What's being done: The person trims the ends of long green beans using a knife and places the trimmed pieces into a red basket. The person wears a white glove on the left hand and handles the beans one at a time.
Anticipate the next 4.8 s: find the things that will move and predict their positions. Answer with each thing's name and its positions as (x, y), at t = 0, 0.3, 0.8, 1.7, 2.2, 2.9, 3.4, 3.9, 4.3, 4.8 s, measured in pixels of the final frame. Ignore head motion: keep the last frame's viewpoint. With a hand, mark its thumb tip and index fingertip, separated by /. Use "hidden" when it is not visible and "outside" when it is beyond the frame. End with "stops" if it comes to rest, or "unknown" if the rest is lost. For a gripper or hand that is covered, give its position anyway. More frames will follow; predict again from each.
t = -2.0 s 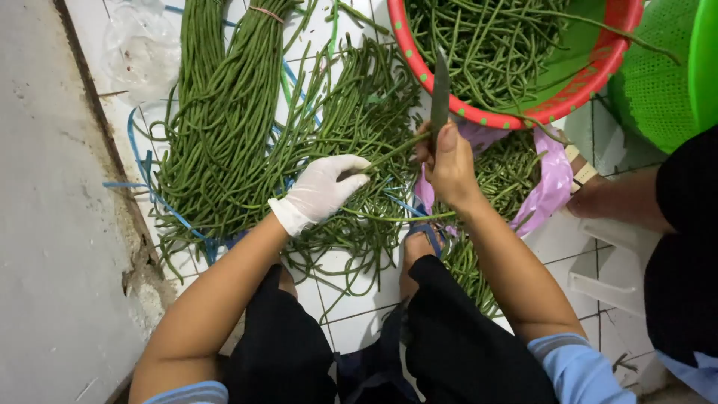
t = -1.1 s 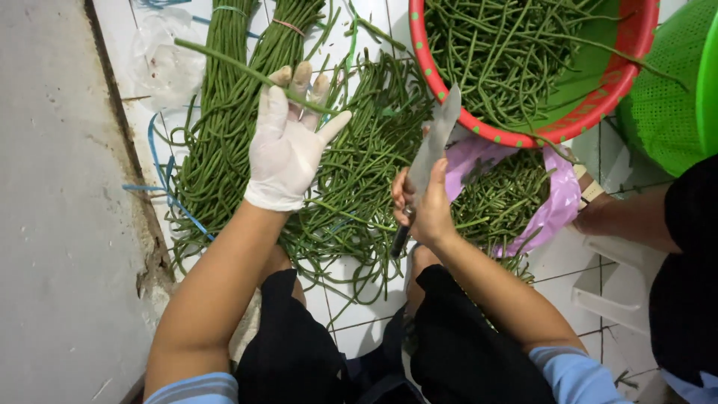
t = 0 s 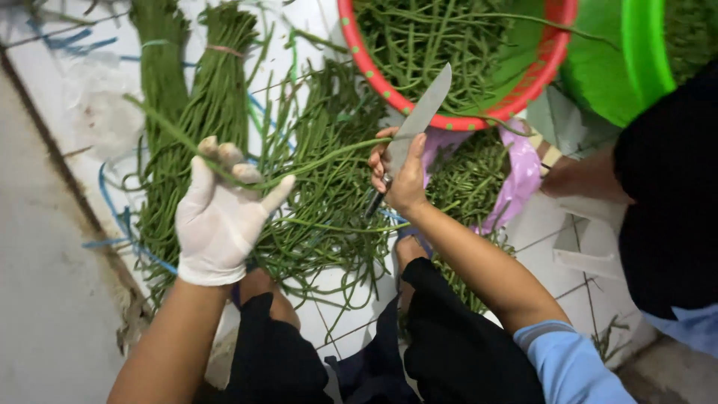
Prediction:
large kitchen knife: (408, 139) (460, 139) (459, 170) (419, 172) (385, 195) (481, 96) (384, 171) (423, 145) (426, 147) (435, 144)
single long green bean: (264, 183) (294, 172) (385, 174) (399, 224) (336, 191) hidden hidden hidden hidden hidden
small bunch of long green beans: hidden hidden hidden hidden hidden (281, 141) (308, 161) (362, 183) (365, 194) (358, 183)
left hand: (201, 161)/(208, 150) (228, 168)/(238, 155) (363, 198)/(360, 167) (384, 231)/(396, 223) (289, 143)/(306, 139) (274, 158)/(271, 143) (316, 174)/(321, 158) (360, 196)/(367, 179) (360, 214)/(367, 192) (307, 192)/(328, 174)
right hand: (423, 136)/(381, 137) (469, 149)/(434, 133) (472, 181)/(429, 156) (428, 169)/(417, 152) (361, 226)/(360, 211) (452, 103)/(446, 92) (363, 190)/(358, 175) (385, 155)/(381, 152) (392, 149)/(394, 158) (399, 149)/(390, 151)

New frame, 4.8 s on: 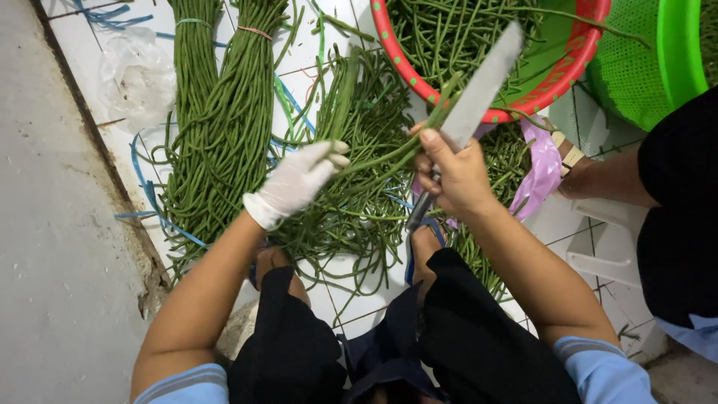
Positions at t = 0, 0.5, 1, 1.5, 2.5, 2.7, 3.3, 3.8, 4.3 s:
large kitchen knife: (461, 123) (526, 111) (612, 99) (630, 100) (449, 152) (451, 149) (461, 142) (439, 161) (445, 147)
small bunch of long green beans: (381, 160) (414, 158) (477, 136) (475, 146) (406, 147) (409, 146) (410, 164) (399, 184) (392, 146)
left hand: (330, 167)/(351, 150) (337, 140)/(343, 106) (352, 136)/(413, 191) (353, 157)/(400, 197) (413, 152)/(415, 142) (417, 153)/(420, 147) (408, 174)/(411, 187) (397, 197)/(399, 184) (388, 146)/(397, 154)
right hand: (425, 127)/(415, 129) (477, 115)/(462, 117) (598, 61)/(583, 69) (615, 61)/(614, 70) (410, 168)/(412, 166) (412, 165)/(414, 167) (417, 161)/(417, 135) (407, 173)/(406, 167) (460, 153)/(427, 126)

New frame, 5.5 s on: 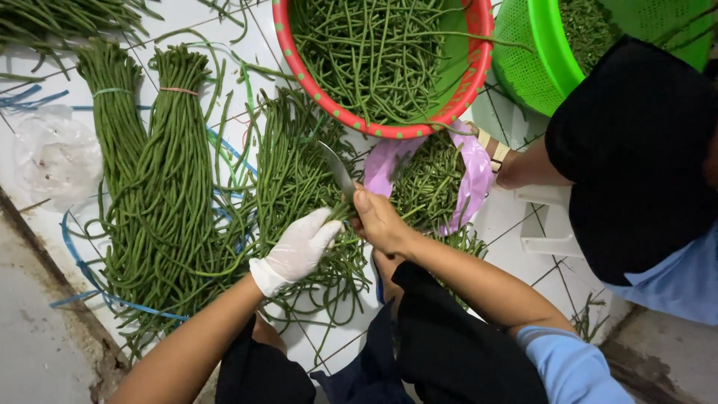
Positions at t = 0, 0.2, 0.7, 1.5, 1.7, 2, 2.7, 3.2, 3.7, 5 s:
large kitchen knife: (350, 191) (351, 192) (360, 194) (537, 134) (531, 131) (466, 146) (351, 226) (361, 204) (508, 124) (453, 72)
small bunch of long green beans: (339, 215) (347, 224) (303, 219) (295, 213) (297, 212) (298, 217) (322, 240) (327, 240) (372, 196) (337, 160)
left hand: (343, 225)/(342, 224) (348, 234)/(349, 232) (307, 222)/(318, 227) (297, 217)/(309, 219) (298, 217)/(310, 219) (301, 222)/(313, 221) (318, 252)/(314, 266) (321, 256)/(330, 249) (323, 262)/(338, 257) (351, 180)/(365, 180)
right hand: (362, 193)/(338, 199) (356, 190)/(332, 201) (346, 204)/(344, 174) (514, 130)/(551, 111) (507, 126)/(543, 106) (447, 156)/(463, 126) (336, 240)/(326, 234) (341, 226)/(336, 223) (460, 131)/(453, 131) (434, 41)/(406, 59)

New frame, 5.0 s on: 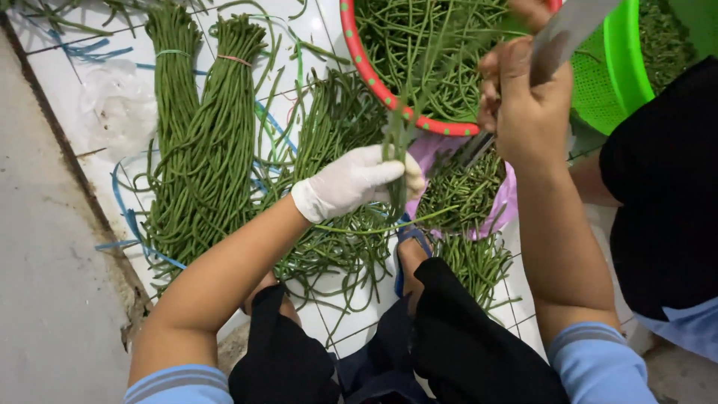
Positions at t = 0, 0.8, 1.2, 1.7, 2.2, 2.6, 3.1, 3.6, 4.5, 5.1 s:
large kitchen knife: (544, 62) (426, 142) (426, 148) (423, 166) (442, 147) (428, 149) (458, 146) (436, 156) (417, 174) (430, 174)
small bunch of long green beans: (398, 140) (343, 112) (344, 116) (314, 108) (310, 114) (361, 148) (321, 119) (328, 122) (332, 142) (344, 185)
left hand: (405, 164)/(418, 166) (359, 110)/(371, 95) (362, 119)/(371, 101) (291, 89)/(290, 76) (236, 76)/(235, 55) (385, 155)/(393, 130) (328, 111)/(329, 103) (339, 118)/(342, 108) (366, 135)/(366, 124) (393, 180)/(398, 172)
right hand: (534, 26)/(492, 44) (396, 160)/(394, 141) (398, 170)/(395, 155) (397, 180)/(397, 175) (417, 166)/(412, 159) (404, 167)/(401, 157) (433, 157)/(427, 149) (467, 140)/(404, 134) (447, 149)/(390, 144) (453, 149)/(408, 166)

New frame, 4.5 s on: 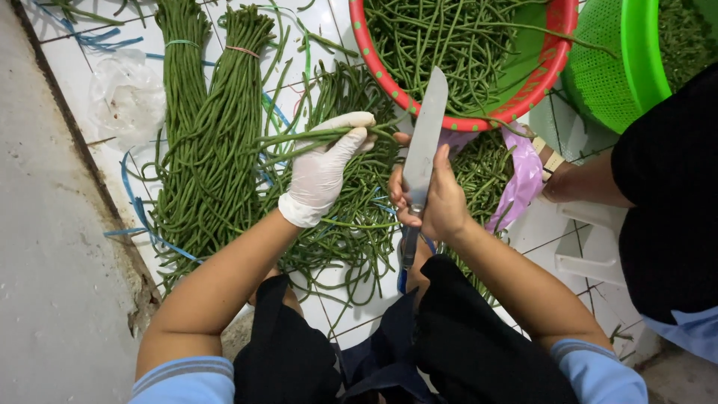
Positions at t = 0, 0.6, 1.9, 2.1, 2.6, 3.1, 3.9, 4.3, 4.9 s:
large kitchen knife: (420, 168) (433, 168) (439, 169) (419, 172) (425, 173) (416, 178) (387, 214) (487, 112) (465, 137)
small bunch of long green beans: (334, 134) (346, 177) (328, 138) (335, 143) (339, 169) (344, 202) (353, 193) (454, 105) hidden
left hand: (369, 128)/(369, 117) (395, 173)/(400, 166) (344, 135)/(345, 124) (355, 143)/(356, 133) (374, 167)/(376, 158) (388, 220)/(396, 214) (406, 257)/(403, 244) (372, 226)/(376, 212) (321, 194)/(321, 185)
right hand: (451, 143)/(393, 137) (457, 143)/(412, 159) (466, 144)/(417, 140) (446, 147)/(398, 143) (448, 147)/(402, 170) (411, 167)/(415, 150) (374, 229)/(372, 218) (475, 141)/(463, 131) (448, 148)/(439, 150)

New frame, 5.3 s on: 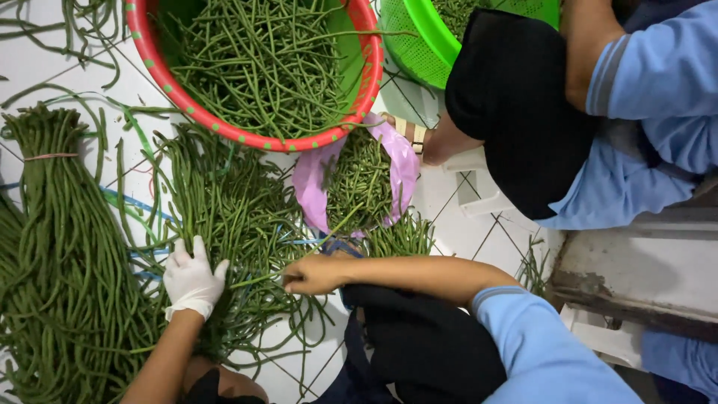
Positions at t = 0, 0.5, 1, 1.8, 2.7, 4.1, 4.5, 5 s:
large kitchen knife: (292, 278) (286, 246) (284, 195) (278, 227) (282, 213) (272, 195) (293, 173) (277, 211)
handful of long green beans: (196, 230) (199, 245) (205, 214) (238, 228) (202, 221) (240, 230) (265, 214) (233, 238)
left hand: (226, 264)/(196, 237) (203, 265)/(191, 255) (235, 243)/(223, 233) (244, 248)/(234, 220) (216, 234)/(194, 207) (252, 258)/(261, 244) (242, 261)/(241, 226) (220, 236)/(207, 208)
right hand: (283, 292)/(286, 288) (275, 257)/(275, 253) (264, 202)/(256, 213) (258, 266)/(266, 259) (259, 239)/(254, 227) (243, 232)/(237, 204) (262, 194)/(257, 201) (252, 249)/(248, 241)

